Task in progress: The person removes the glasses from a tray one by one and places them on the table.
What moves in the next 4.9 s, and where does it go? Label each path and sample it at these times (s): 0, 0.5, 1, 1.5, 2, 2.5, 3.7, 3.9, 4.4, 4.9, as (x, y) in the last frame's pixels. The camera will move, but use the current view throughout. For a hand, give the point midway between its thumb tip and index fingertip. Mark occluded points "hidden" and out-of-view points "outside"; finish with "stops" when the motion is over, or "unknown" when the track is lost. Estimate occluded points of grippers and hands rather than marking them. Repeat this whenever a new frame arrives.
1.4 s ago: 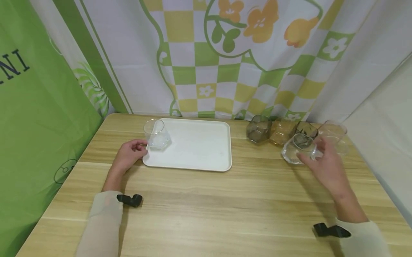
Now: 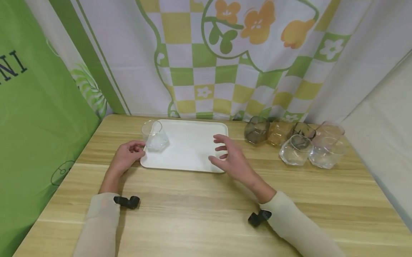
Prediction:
clear faceted glass: (155, 136) (155, 136) (155, 136) (155, 136) (155, 136) (155, 136) (167, 135) (174, 135) (206, 136) (236, 142)
right hand: (214, 147) (190, 142) (172, 139) (164, 133) (162, 133) (162, 135) (172, 133) (179, 133) (210, 135) (239, 142)

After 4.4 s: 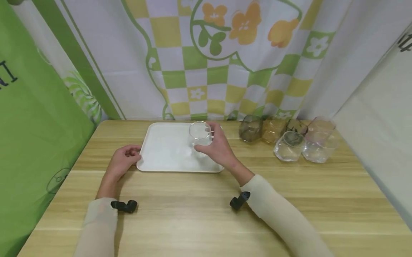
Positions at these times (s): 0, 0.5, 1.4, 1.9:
clear faceted glass: (201, 136) (230, 141) (259, 145) (260, 146)
right hand: (204, 135) (233, 141) (263, 143) (264, 144)

